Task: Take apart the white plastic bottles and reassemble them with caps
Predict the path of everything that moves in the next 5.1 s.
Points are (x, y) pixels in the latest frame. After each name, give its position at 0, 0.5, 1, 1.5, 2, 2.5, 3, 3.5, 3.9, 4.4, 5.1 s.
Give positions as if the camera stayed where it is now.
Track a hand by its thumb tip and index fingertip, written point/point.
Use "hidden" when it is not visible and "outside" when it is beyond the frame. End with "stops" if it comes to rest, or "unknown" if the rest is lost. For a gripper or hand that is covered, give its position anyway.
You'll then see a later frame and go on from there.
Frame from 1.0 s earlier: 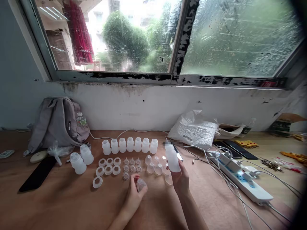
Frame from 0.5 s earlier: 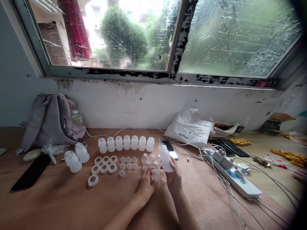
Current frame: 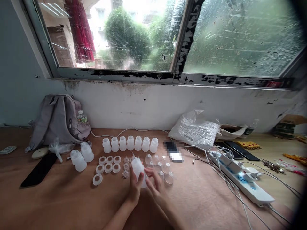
white plastic bottle body: (139, 174) (146, 185) (138, 196) (129, 193) (139, 192) (140, 177) (141, 175) (106, 144) (98, 148) stops
white screw ring with clear nipple: (136, 162) (146, 176) (144, 172) (136, 174) (146, 172) (154, 166) (153, 165) (151, 166) (149, 167) (138, 176) (132, 185)
left hand: (141, 172)/(141, 165) (148, 190)/(147, 177) (141, 192)/(147, 190) (124, 177)/(138, 190) (138, 174)/(152, 180) (142, 177)/(141, 168) (146, 178)/(142, 164) (107, 143)/(106, 139) (98, 146)/(97, 141) (99, 146)/(97, 142) (121, 169)/(124, 157)
right hand: (147, 179)/(145, 170) (145, 175)/(143, 171) (137, 172)/(139, 175) (144, 167)/(141, 167) (150, 164)/(148, 166) (159, 160)/(156, 157) (159, 160)/(157, 157) (156, 160)/(154, 157) (153, 161)/(151, 159) (141, 170)/(139, 172) (135, 184)/(134, 185)

